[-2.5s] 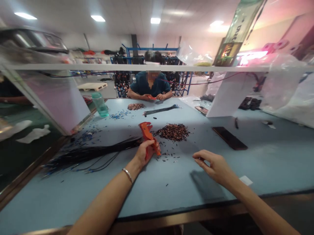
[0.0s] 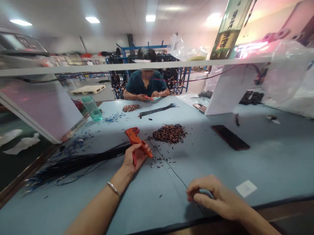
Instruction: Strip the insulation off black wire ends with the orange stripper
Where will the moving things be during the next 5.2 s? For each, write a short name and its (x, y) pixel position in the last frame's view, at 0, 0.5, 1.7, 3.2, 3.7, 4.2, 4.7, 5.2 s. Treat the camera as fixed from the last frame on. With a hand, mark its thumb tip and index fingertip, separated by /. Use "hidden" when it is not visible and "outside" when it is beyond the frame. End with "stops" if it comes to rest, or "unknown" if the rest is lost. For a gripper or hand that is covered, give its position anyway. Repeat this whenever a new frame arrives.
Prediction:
orange wire stripper: (136, 140) (131, 140) (132, 141) (116, 140) (114, 141) (132, 138) (137, 143) (134, 141)
single black wire: (183, 183) (188, 181) (180, 175) (175, 155) (167, 166) (171, 146) (148, 145) (144, 147)
left hand: (141, 145)/(143, 143) (135, 144)/(138, 142) (136, 144)/(138, 142) (120, 140)/(121, 139) (119, 140)/(120, 139) (133, 151)/(140, 146) (138, 161)/(148, 155) (138, 153)/(144, 149)
right hand: (193, 195)/(189, 201) (203, 188)/(197, 187) (187, 177)/(185, 180) (181, 154)/(180, 158) (171, 166)/(171, 170) (174, 145)/(173, 150) (151, 145)/(151, 151) (147, 146)/(146, 149)

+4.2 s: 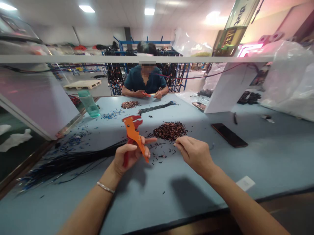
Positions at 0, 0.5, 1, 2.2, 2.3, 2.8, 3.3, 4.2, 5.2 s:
orange wire stripper: (134, 134) (141, 140) (136, 138) (126, 136) (125, 136) (126, 135) (138, 138) (144, 143) (138, 138)
single black wire: (174, 144) (152, 142) (146, 144) (163, 164) (156, 172) (154, 159) (171, 160) (171, 144) (175, 158)
left hand: (136, 148)/(143, 143) (142, 158)/(152, 152) (141, 151)/(147, 146) (131, 143)/(133, 137) (131, 143)/(133, 137) (131, 143)/(134, 137) (138, 145)/(147, 146) (140, 150)/(151, 153) (136, 147)/(146, 145)
right hand: (177, 142)/(176, 147) (155, 143)/(155, 148) (150, 143)/(149, 146) (172, 162)/(166, 165) (165, 168)/(164, 171) (163, 158)/(160, 161) (182, 156)/(175, 159) (178, 148)/(172, 149) (183, 161)/(180, 165)

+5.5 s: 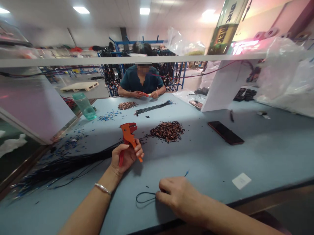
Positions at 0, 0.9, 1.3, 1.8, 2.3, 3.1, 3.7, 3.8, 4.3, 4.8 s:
orange wire stripper: (130, 136) (126, 137) (124, 136) (117, 138) (116, 140) stops
single black wire: (155, 196) (170, 152) (165, 142) (156, 141) (154, 138) (142, 140) (147, 142) (151, 139) (155, 137) (151, 134)
left hand: (130, 146)/(138, 143) (128, 145)/(135, 140) (126, 145)/(133, 140) (121, 143)/(123, 139) (121, 144)/(122, 139) stops
right hand: (165, 191)/(164, 195) (179, 154)/(175, 156) (170, 144)/(167, 145) (159, 143)/(157, 144) (158, 139)/(155, 141) (148, 141)/(146, 143) (153, 142)/(150, 144) (157, 140)/(154, 142) (159, 138)/(156, 140) (151, 138)/(152, 134)

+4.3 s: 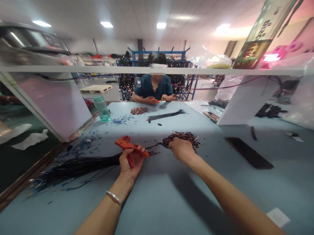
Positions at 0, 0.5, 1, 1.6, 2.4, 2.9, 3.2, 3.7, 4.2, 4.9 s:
single black wire: (168, 146) (164, 142) (149, 143) (160, 138) (202, 143) (208, 139) (209, 147) (210, 144) (216, 152) (219, 155)
right hand: (172, 148)/(169, 150) (163, 147)/(165, 142) (150, 147)/(151, 143) (159, 142)/(161, 138) (203, 147)/(204, 143) (210, 144)/(211, 140) (213, 151)/(213, 147) (213, 148)/(214, 144) (221, 155)/(221, 150) (218, 157)/(216, 159)

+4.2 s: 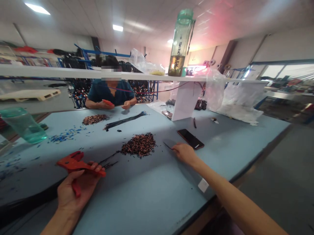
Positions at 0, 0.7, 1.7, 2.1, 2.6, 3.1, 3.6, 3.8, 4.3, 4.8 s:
orange wire stripper: (78, 166) (78, 167) (113, 169) (123, 167) (119, 171) (117, 172) (112, 170) (108, 169) (109, 168) (113, 170)
single black wire: (171, 148) (173, 151) (145, 172) (149, 168) (149, 163) (153, 158) (165, 144) (166, 161) stops
left hand: (85, 173)/(88, 163) (86, 173)/(88, 166) (119, 188)/(125, 175) (132, 188)/(135, 173) (124, 192)/(133, 176) (120, 190)/(130, 176) (118, 190)/(126, 176) (115, 186)/(122, 174) (115, 186)/(123, 172) (119, 187)/(126, 174)
right hand: (175, 149)/(175, 145) (172, 152)/(171, 154) (151, 169)/(147, 174) (154, 164)/(151, 168) (163, 151)/(161, 154) (178, 141)/(175, 142) (194, 137)/(192, 137) (188, 150)/(184, 153) (147, 170)/(148, 167) (150, 168)/(150, 169)

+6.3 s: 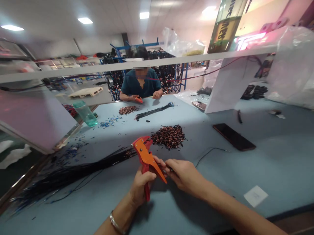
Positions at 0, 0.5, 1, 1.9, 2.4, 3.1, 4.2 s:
orange wire stripper: (147, 157) (155, 163) (157, 163) (159, 163) (157, 164) (170, 176) (176, 182)
single black wire: (197, 164) (198, 160) (205, 157) (209, 155) (209, 154) (208, 161) (201, 159)
left hand: (157, 176)/(159, 162) (157, 178)/(166, 172) (158, 179)/(170, 173) (152, 187)/(167, 170) (156, 190)/(167, 163) (163, 185)/(167, 167) (159, 186)/(165, 174)
right hand: (170, 170)/(167, 172) (177, 158)/(174, 160) (178, 160)/(171, 158) (181, 158)/(180, 163) (181, 157)/(179, 161) (176, 164)/(177, 165) (178, 174)/(179, 177)

